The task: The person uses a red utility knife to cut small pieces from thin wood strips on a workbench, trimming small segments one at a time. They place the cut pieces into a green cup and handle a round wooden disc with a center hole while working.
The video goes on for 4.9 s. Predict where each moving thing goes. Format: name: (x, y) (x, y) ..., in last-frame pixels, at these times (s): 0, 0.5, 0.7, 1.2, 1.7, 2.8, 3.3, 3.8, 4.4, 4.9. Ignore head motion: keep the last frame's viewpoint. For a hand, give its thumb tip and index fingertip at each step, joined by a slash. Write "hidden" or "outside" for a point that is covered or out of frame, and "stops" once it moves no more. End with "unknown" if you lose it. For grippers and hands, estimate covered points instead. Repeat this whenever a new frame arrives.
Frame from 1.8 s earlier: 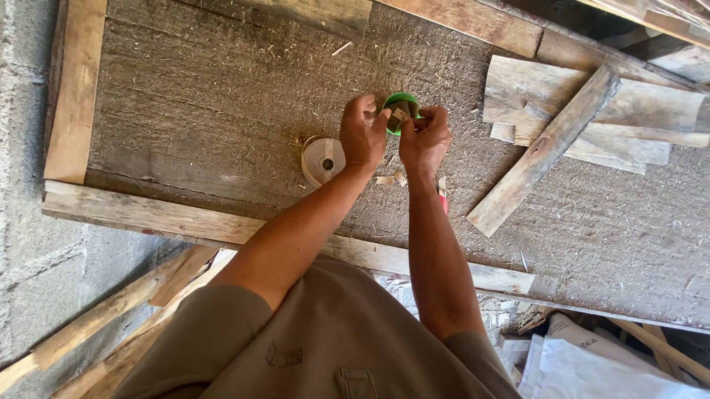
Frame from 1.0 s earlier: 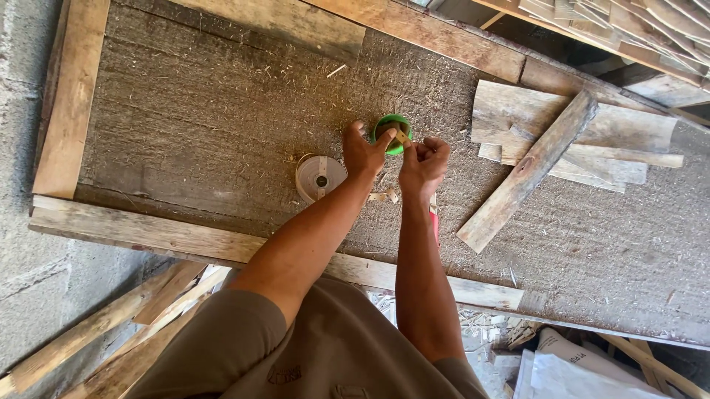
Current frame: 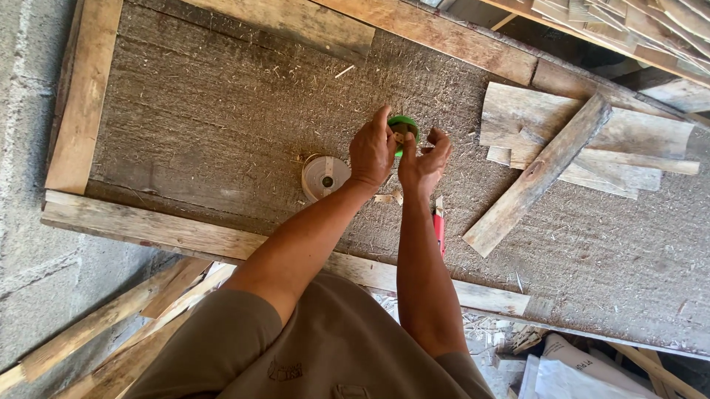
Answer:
small tan perforated tape strip: (399, 137) (397, 139) (396, 138) (390, 134) (383, 141) (403, 137) (405, 137) (403, 135) (394, 134) (390, 134)
left hand: (393, 130)/(385, 103) (395, 133)/(390, 117) (390, 136)/(383, 119) (379, 137)/(367, 121) (374, 142)/(361, 126) (398, 134)/(363, 128) (399, 130)/(362, 123) (394, 128)/(378, 109) (386, 130)/(372, 111) (388, 130)/(375, 112)
right hand: (412, 136)/(435, 131) (406, 136)/(422, 136) (408, 135)/(422, 134) (404, 131)/(410, 128) (394, 140)/(397, 141) (407, 136)/(408, 142) (410, 139)/(410, 143) (408, 140)/(408, 141) (421, 141)/(428, 124) (399, 128)/(405, 127)

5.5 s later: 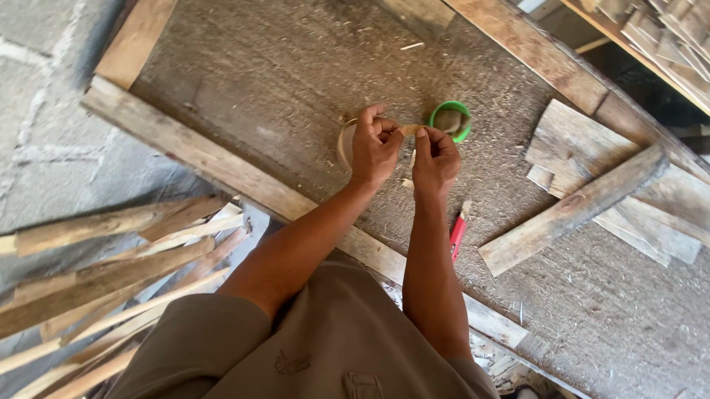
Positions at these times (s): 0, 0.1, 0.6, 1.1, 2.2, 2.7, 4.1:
small tan perforated tape strip: (409, 130) (400, 133) (340, 141) (237, 134) (123, 18) (83, 29) (100, 58)
left hand: (400, 129)/(384, 106) (391, 132)/(375, 110) (265, 147)/(252, 138) (163, 122)/(120, 102) (148, 99)/(110, 69) (148, 98)/(107, 65) (133, 86)/(107, 67)
right hand: (422, 130)/(423, 127) (414, 131)/(410, 132) (352, 135)/(350, 139) (245, 129)/(248, 132) (131, 6)/(129, 7) (83, 16)/(84, 13) (102, 52)/(107, 52)

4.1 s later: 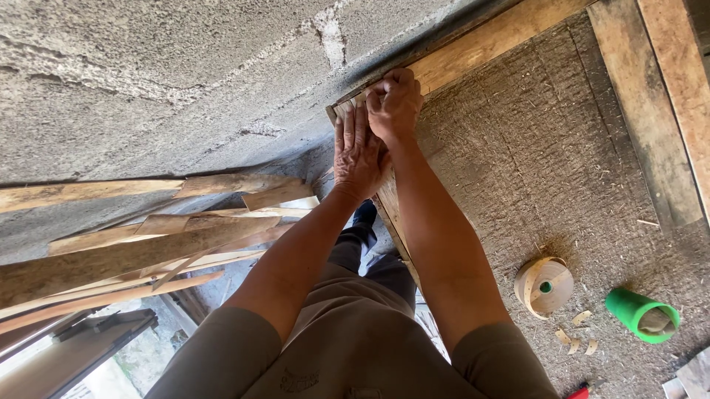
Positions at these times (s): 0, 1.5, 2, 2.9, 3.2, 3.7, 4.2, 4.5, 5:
right hand: (372, 94)/(376, 96) (368, 93)/(381, 89) (364, 93)/(380, 89) (373, 94)/(386, 93) (370, 95)/(385, 94) (379, 88)/(386, 89) (378, 90)/(391, 90) stops

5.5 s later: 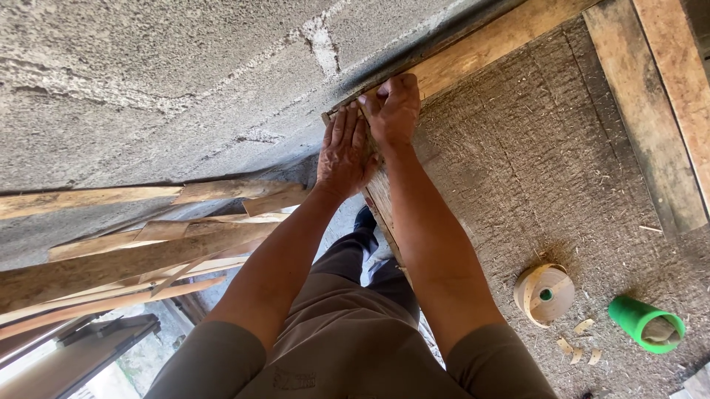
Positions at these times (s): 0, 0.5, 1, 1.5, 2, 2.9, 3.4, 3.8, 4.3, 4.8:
left hand: (376, 156)/(359, 114) (375, 156)/(360, 112) (375, 157)/(359, 114) (374, 156)/(357, 114) (373, 154)/(357, 108) (371, 155)/(353, 110) (371, 156)/(347, 114) (362, 178)/(324, 146) (325, 261)/(322, 250) (344, 280)/(332, 276)
right hand: (363, 98)/(381, 92) (362, 97)/(382, 94) (361, 99)/(380, 95) (379, 94)/(384, 91) (421, 105)/(403, 57) (432, 105)/(417, 56) (418, 114)/(431, 83) (416, 211)/(433, 188) (450, 345)/(455, 345) (512, 389)/(526, 385)

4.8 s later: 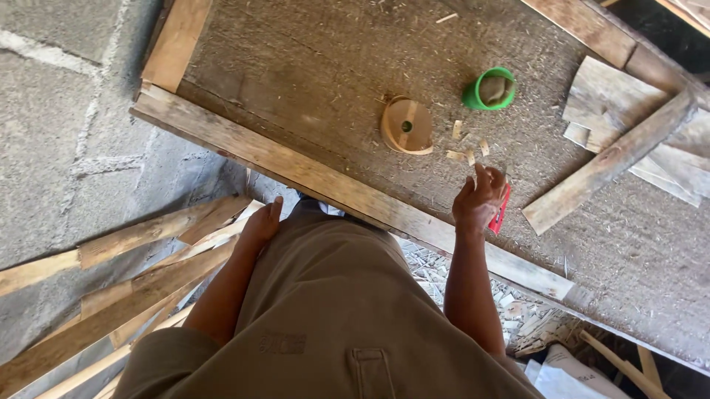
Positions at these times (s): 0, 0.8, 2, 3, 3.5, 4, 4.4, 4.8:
small tan perforated tape strip: (456, 155) (476, 157) (505, 104) (503, 104) (516, 100) (512, 103) (504, 98) (499, 95)
left hand: (280, 199)/(279, 213) (366, 214)/(351, 211) (500, 100)/(498, 99) (499, 93)/(455, 86) (512, 94)/(497, 76) (507, 98)/(497, 76) (496, 95)/(491, 72) (496, 93)/(492, 73)
right hand: (472, 180)/(477, 165) (478, 164)/(476, 163) (509, 103)/(512, 98) (508, 104)/(527, 100) (522, 105)/(541, 100) (520, 105)/(541, 95) (529, 113)/(526, 91) (496, 126)/(507, 89)

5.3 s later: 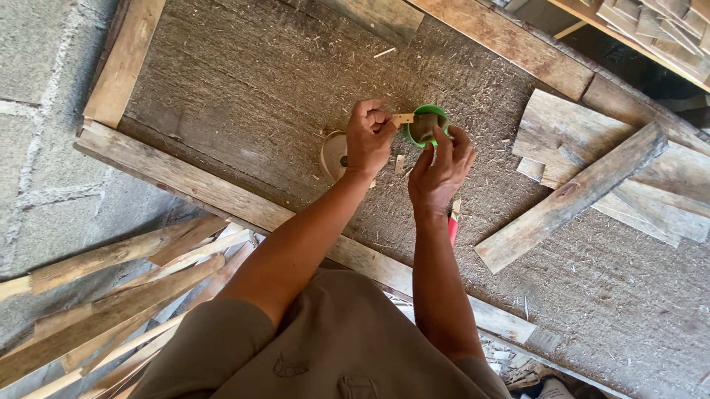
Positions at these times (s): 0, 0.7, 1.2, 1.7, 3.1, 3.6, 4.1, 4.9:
small tan perforated tape strip: (403, 119) (323, 56) outside outside outside outside outside outside
left hand: (397, 120)/(381, 102) (316, 58)/(302, 42) outside outside outside outside outside outside
right hand: (438, 144)/(441, 124) (332, 53)/(335, 54) outside outside outside outside outside outside

